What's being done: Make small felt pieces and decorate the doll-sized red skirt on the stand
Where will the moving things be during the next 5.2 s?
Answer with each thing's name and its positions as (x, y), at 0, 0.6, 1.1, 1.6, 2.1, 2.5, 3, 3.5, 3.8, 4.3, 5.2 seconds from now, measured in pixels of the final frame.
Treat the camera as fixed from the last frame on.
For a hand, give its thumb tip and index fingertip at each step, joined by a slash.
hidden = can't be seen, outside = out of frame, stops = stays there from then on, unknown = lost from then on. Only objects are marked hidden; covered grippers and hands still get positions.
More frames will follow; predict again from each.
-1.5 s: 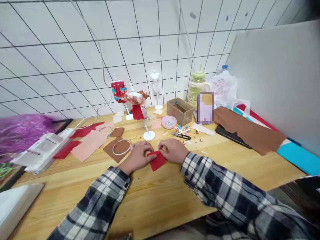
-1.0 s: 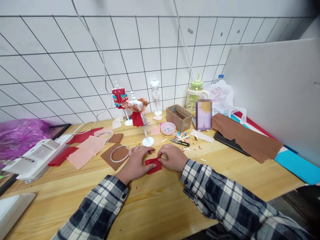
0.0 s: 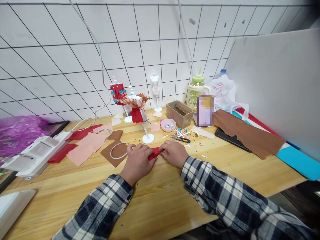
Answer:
small pleated red piece: (154, 153) (154, 154) (155, 153) (155, 153) (156, 153) (155, 152) (157, 152) (156, 152) (155, 152) (157, 153) (157, 159)
left hand: (157, 158)/(154, 157) (154, 158)/(153, 158) (152, 157)/(151, 159) (153, 155)/(150, 158) (153, 155)/(150, 158) (151, 154)/(149, 157) (151, 154)/(149, 151) (151, 154)/(149, 150) (157, 160)/(157, 154) (154, 153)/(156, 151) (155, 157)/(154, 157)

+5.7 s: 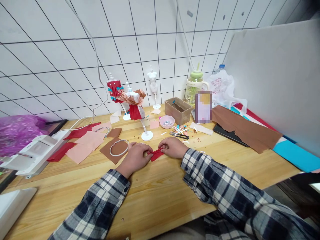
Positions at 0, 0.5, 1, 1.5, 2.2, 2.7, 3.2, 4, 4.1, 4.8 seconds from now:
small pleated red piece: (157, 155) (158, 157) (158, 156) (157, 155) (156, 153) (154, 153) (154, 155) (154, 153) (154, 151) (149, 158)
thin white tape roll: (119, 148) (119, 148) (119, 148) (119, 148) (119, 148) (119, 148) (120, 148) (143, 151) (142, 149) (139, 151)
left hand: (151, 154)/(153, 154) (150, 158)/(156, 161) (152, 155)/(155, 156) (153, 152)/(154, 151) (153, 152)/(155, 152) (155, 152)/(156, 152) (118, 154)/(118, 154) (148, 160)/(151, 153) (148, 161)/(151, 154) (145, 159)/(148, 159)
right hand: (162, 150)/(159, 149) (165, 152)/(162, 155) (167, 147)/(161, 146) (162, 150)/(161, 149) (161, 151)/(161, 149) (160, 151)/(159, 149) (162, 147)/(159, 145) (147, 156)/(147, 148) (148, 156)/(148, 150) (150, 153)/(148, 155)

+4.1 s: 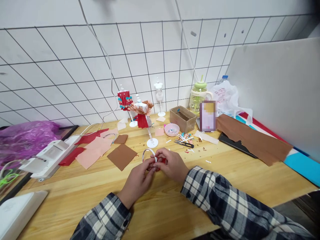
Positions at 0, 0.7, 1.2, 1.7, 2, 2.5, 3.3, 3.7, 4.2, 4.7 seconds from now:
small pleated red piece: (161, 161) (156, 167) (158, 163) (155, 165) (156, 168) stops
thin white tape roll: (149, 158) (146, 160) (124, 148) (128, 154) stops
left hand: (154, 170)/(157, 163) (152, 167)/(154, 168) (129, 154)/(129, 154) (157, 167)/(157, 171) (154, 165)/(159, 166) (155, 167)/(159, 166) (150, 165)/(151, 168) (150, 165)/(154, 167) (152, 166)/(155, 168) (152, 168)/(156, 169)
right hand: (154, 165)/(154, 158) (156, 162)/(155, 163) (161, 157)/(160, 158) (158, 166)/(158, 167) (162, 158)/(158, 153) (157, 164)/(155, 164) (153, 168)/(151, 167) (153, 167)/(151, 166) (156, 165)/(155, 166) (172, 146)/(169, 145)

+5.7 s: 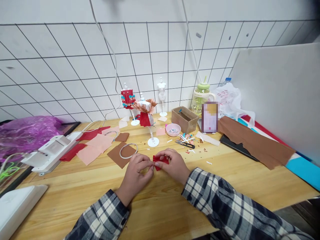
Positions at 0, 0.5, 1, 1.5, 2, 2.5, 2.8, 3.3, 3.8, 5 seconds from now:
left hand: (152, 165)/(156, 166) (154, 165)/(158, 165) (163, 159)/(163, 150) (163, 160)/(162, 158) (164, 156)/(163, 159) (165, 153)/(164, 156) (167, 154)/(165, 155) (164, 155)/(164, 156) (161, 157)/(162, 157) (161, 158)/(163, 157)
right hand: (155, 164)/(155, 158) (158, 163)/(157, 164) (169, 157)/(167, 158) (166, 158)/(165, 159) (166, 155)/(165, 156) (165, 153)/(166, 154) (166, 152)/(166, 152) (166, 154)/(165, 152) (168, 156)/(167, 153) (169, 156)/(168, 156)

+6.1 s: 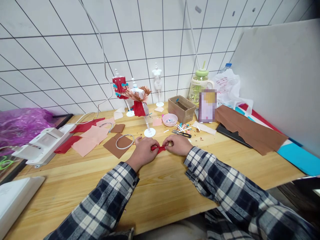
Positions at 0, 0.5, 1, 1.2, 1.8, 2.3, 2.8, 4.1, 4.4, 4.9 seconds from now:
left hand: (156, 149)/(159, 149) (155, 150)/(158, 149) (155, 154)/(157, 156) (156, 153)/(157, 155) (158, 151)/(155, 153) (159, 152)/(157, 141) (153, 146)/(155, 146) (155, 150)/(156, 149) (157, 152)/(156, 148) (156, 152)/(159, 147)
right hand: (166, 147)/(163, 146) (167, 147)/(164, 148) (170, 147)/(164, 149) (166, 144)/(163, 143) (163, 149)/(162, 149) (163, 147)/(162, 146) (159, 150)/(158, 143) (163, 150)/(162, 147) stops

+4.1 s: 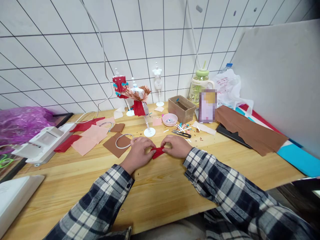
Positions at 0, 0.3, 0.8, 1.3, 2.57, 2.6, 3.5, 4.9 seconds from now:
thin white tape roll: (125, 141) (125, 141) (125, 141) (125, 141) (125, 141) (125, 141) (125, 141) (146, 145)
left hand: (154, 150)/(155, 149) (157, 152)/(156, 148) (156, 151)/(158, 147) (156, 150)/(156, 150) (153, 152)/(153, 153) (153, 151)/(153, 153) (129, 146)/(130, 144) (151, 156)/(153, 151)
right hand: (163, 150)/(162, 147) (164, 150)/(161, 148) (163, 151)/(162, 148) (163, 150)/(162, 149) (166, 152)/(163, 152) (166, 152)/(163, 152) (168, 145)/(165, 138) (152, 149)/(150, 142)

